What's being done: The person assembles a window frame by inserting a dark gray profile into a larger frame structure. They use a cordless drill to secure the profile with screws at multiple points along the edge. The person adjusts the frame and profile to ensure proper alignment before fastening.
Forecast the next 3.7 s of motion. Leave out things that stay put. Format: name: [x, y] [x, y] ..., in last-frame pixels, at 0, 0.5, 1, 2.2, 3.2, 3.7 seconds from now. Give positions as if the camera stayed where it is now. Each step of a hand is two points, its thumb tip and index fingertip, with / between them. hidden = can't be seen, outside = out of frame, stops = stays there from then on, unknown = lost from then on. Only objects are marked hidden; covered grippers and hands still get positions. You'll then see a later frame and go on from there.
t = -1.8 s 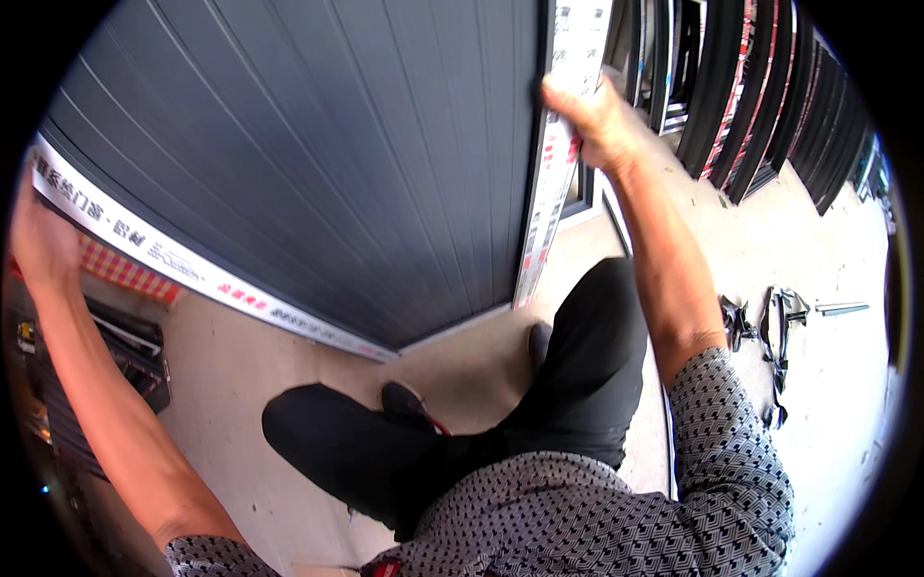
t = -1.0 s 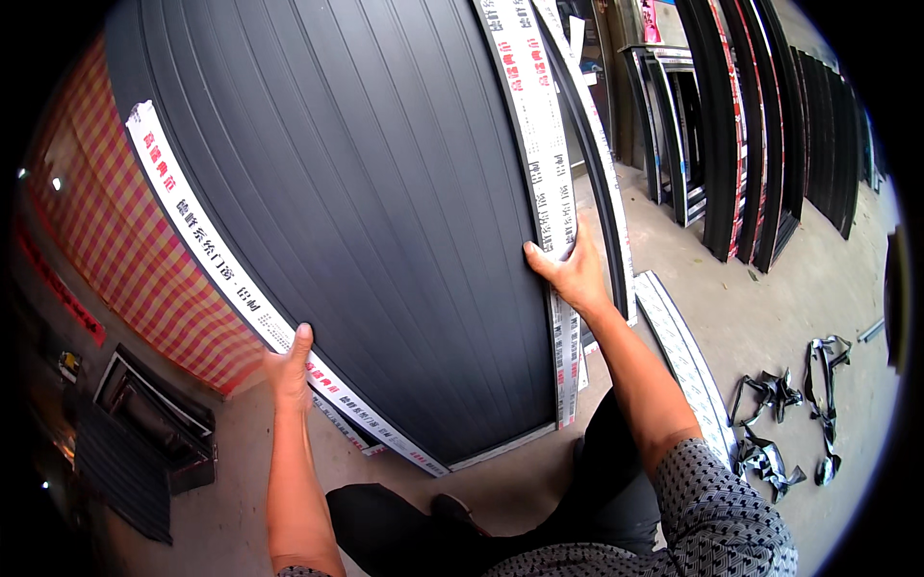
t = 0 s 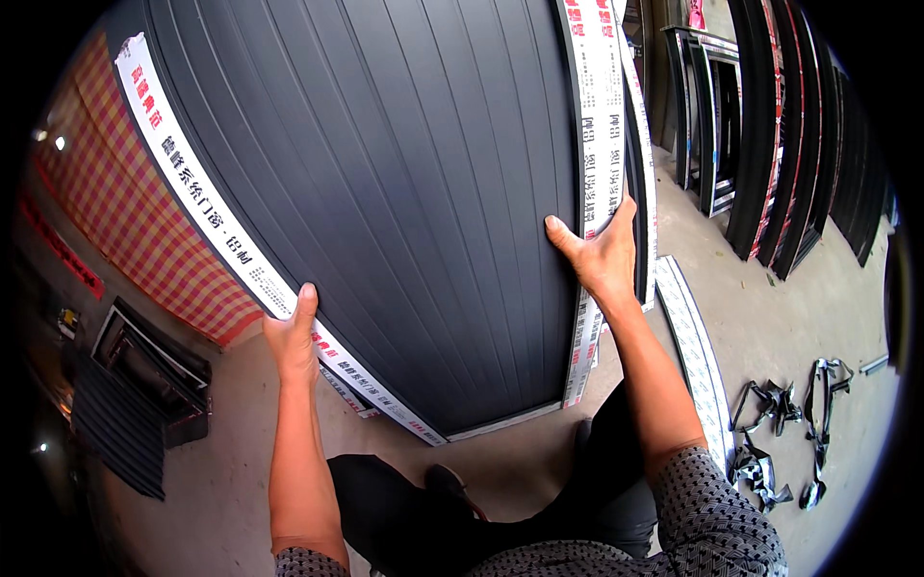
dark gray ribbed door panel with taped frame: [397, 195] [404, 187] [408, 181] [414, 192] [414, 189] [411, 181]
right hand: [549, 221]/[609, 192] [557, 219]/[617, 191] [565, 214]/[623, 192] [566, 216]/[629, 188] [570, 214]/[625, 193] [568, 216]/[626, 196]

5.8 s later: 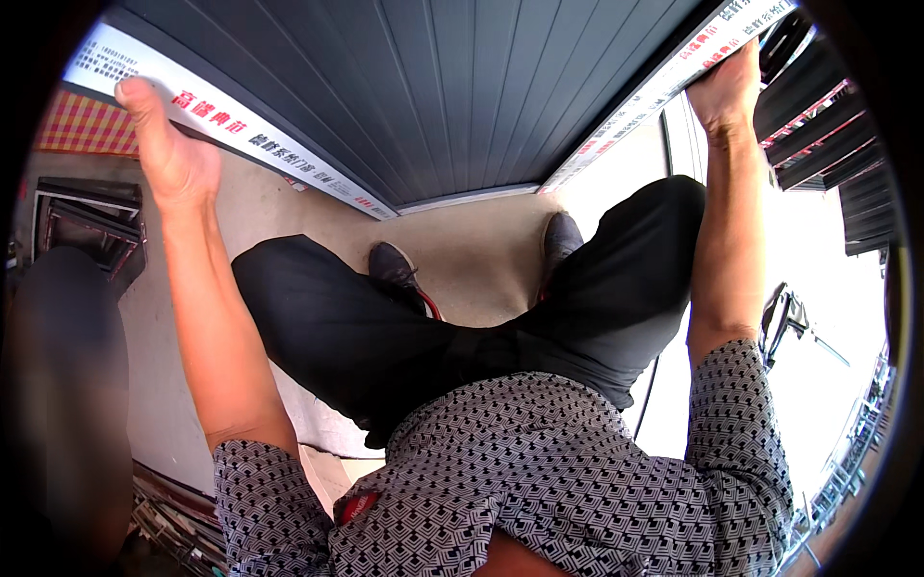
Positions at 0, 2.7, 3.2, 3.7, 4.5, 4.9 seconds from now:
dark gray ribbed door panel with taped frame: [433, 65] hidden [563, 22] [536, 47] [495, 34] [495, 34]
red and black cordless drill: hidden [355, 372] [369, 381] [340, 380] [283, 375] [167, 326]
left hand: [124, 94]/[157, 42] [350, 344]/[350, 345] [335, 388]/[340, 388] [339, 376]/[343, 375] [240, 378]/[248, 369] [91, 369]/[99, 331]

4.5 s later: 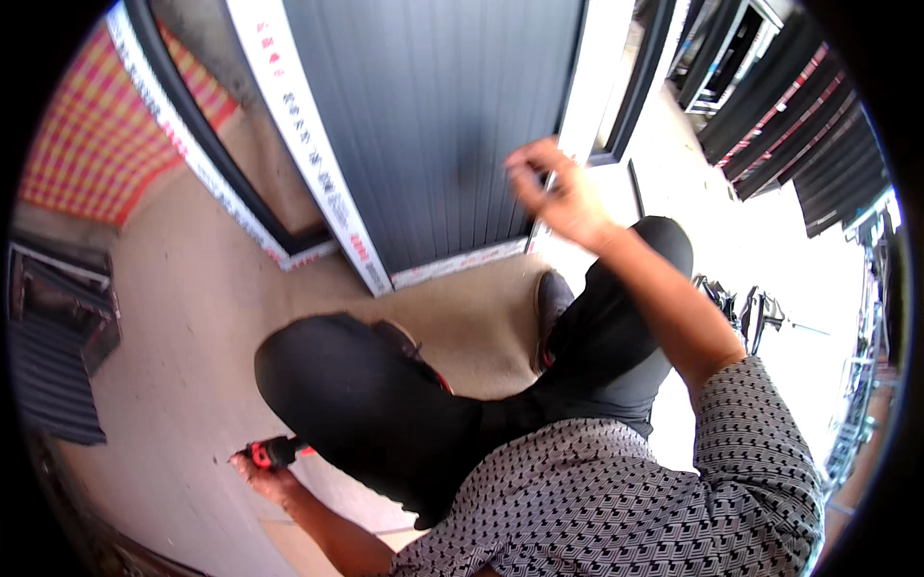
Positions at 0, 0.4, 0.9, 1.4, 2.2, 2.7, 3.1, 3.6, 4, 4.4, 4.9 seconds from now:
red and black cordless drill: [277, 453] [156, 391] [468, 301] [500, 275] [576, 274] [626, 296] [595, 292] [582, 253] [579, 271] [582, 273] [610, 251]
left hand: [233, 456]/[241, 447] [79, 423]/[87, 387] [395, 222]/[431, 218] [454, 217]/[459, 213] [468, 233]/[470, 230] [410, 140]/[412, 130] [365, 169]/[365, 158] [369, 160]/[376, 149] [432, 227]/[437, 223] [452, 269]/[460, 269] [433, 285]/[441, 284]
right hand: [520, 174]/[515, 163] [354, 321]/[320, 256] [461, 329]/[471, 261] [511, 316]/[517, 260] [551, 277]/[556, 272] [612, 296]/[614, 282] [588, 294]/[585, 283] [577, 249]/[576, 244] [561, 273]/[568, 279] [569, 287]/[578, 286] [593, 263]/[599, 262]

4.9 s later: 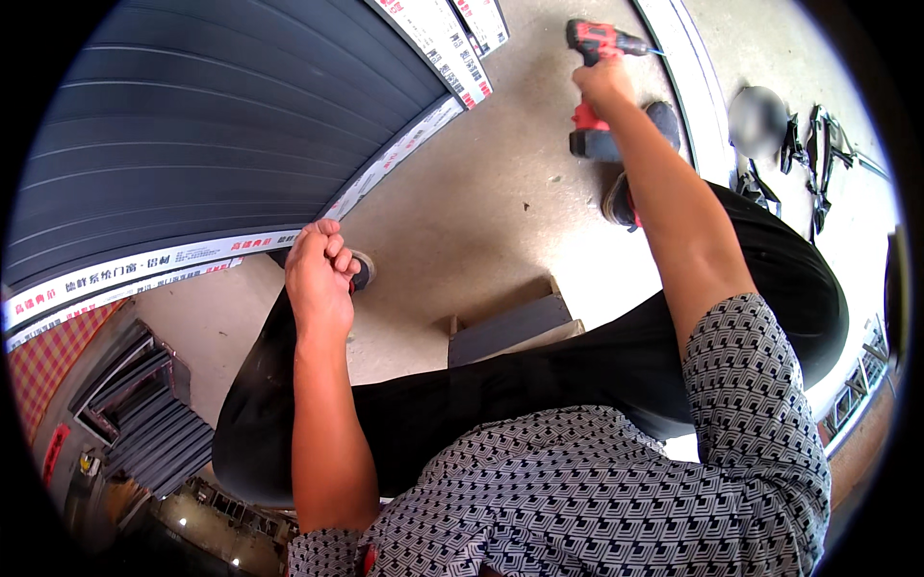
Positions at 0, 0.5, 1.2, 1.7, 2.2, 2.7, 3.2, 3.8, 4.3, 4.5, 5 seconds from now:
red and black cordless drill: [598, 61] [520, 74] [519, 69] [556, 88] [571, 92] [590, 90] [568, 103] [502, 182] [504, 188] [505, 188] [498, 190]
left hand: [324, 233]/[333, 226] [331, 232]/[338, 223] [340, 229]/[347, 222] [423, 219]/[432, 222] [520, 203]/[519, 220] [518, 210]/[524, 214] [503, 170]/[505, 177] [427, 145]/[432, 152] [411, 141]/[418, 145] [410, 142]/[420, 148] [413, 148]/[416, 156]
right hand: [576, 82]/[587, 77] [536, 103]/[546, 84] [534, 104]/[544, 82] [562, 119]/[574, 97] [565, 109]/[572, 95] [576, 107]/[580, 106] [552, 122]/[557, 121] [497, 212]/[494, 179] [496, 215]/[491, 194] [501, 215]/[497, 198] [495, 221]/[486, 191]

